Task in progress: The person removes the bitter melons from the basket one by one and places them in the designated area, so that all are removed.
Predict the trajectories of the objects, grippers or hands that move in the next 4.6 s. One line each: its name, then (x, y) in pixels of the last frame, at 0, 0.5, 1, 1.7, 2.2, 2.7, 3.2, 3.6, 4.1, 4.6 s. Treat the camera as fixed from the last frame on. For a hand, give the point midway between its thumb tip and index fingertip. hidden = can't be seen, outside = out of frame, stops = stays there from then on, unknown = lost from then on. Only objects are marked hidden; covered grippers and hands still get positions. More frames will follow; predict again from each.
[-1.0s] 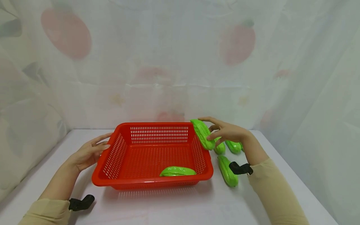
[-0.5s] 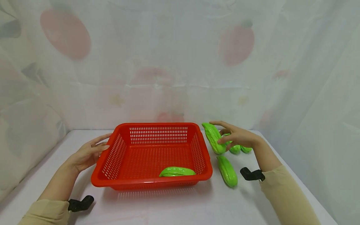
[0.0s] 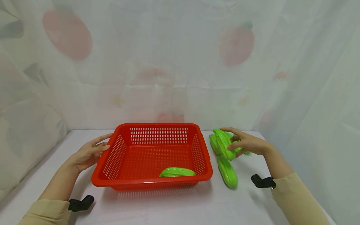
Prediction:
green bitter melon: (224, 144) (233, 150) (240, 157) (246, 166) (247, 170) stops
right hand: (221, 139) (229, 145) (237, 151) (243, 159) (244, 163) (244, 163) (245, 164) (245, 163) (244, 159) (238, 149)

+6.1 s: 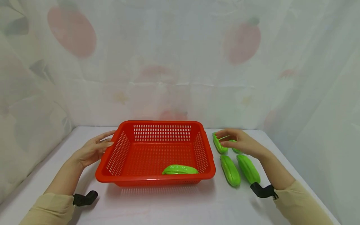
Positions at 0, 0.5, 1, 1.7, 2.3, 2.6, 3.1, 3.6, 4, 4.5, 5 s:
green bitter melon: (181, 170) (181, 170) (181, 170) (181, 170) (181, 170) (178, 171) (179, 170) (178, 169) (177, 164) (177, 155) (179, 148)
right hand: (215, 141) (203, 144) (185, 153) (170, 163) (168, 168) (169, 170) (171, 171) (170, 170) (169, 162) (170, 151) (173, 143)

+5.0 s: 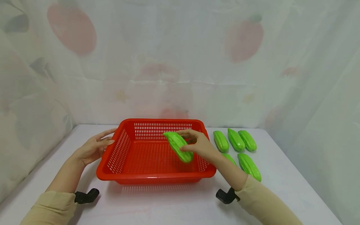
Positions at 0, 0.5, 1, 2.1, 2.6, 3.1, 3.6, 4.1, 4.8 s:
green bitter melon: (179, 147) (187, 137) (196, 132) (220, 134) (233, 135) (245, 135) (256, 141) (263, 151) (266, 164)
right hand: (174, 141) (183, 132) (194, 126) (219, 127) (231, 128) (242, 128) (252, 133) (257, 144) (259, 156)

